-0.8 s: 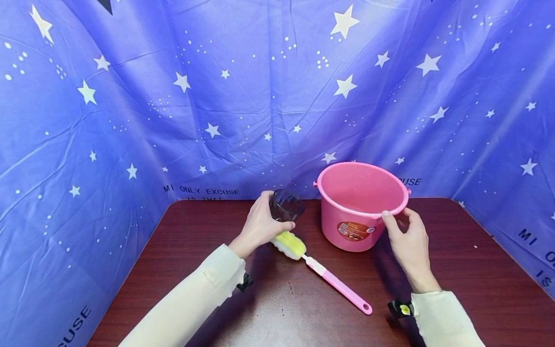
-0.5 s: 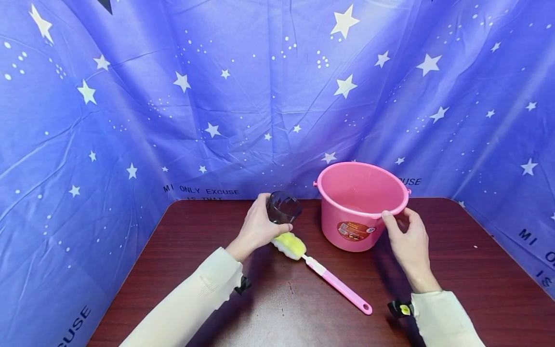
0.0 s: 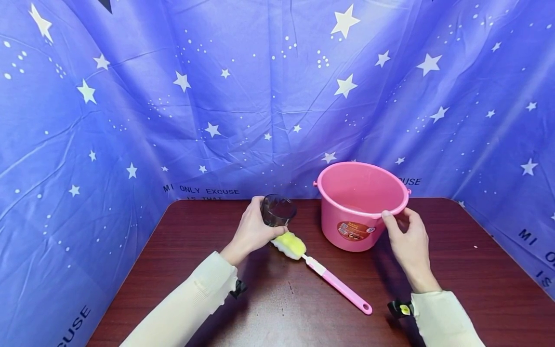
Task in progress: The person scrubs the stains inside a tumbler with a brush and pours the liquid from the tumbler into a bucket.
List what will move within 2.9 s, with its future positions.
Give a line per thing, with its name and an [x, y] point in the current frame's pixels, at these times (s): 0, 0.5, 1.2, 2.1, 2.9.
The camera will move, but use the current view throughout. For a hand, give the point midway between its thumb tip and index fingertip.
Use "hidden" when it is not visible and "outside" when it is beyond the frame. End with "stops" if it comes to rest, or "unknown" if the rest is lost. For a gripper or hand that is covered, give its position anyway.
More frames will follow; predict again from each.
dark translucent tumbler: [277, 212] [269, 214] [260, 218] [251, 229] [246, 233]
left hand: [283, 216] [276, 215] [266, 220] [257, 228] [253, 233]

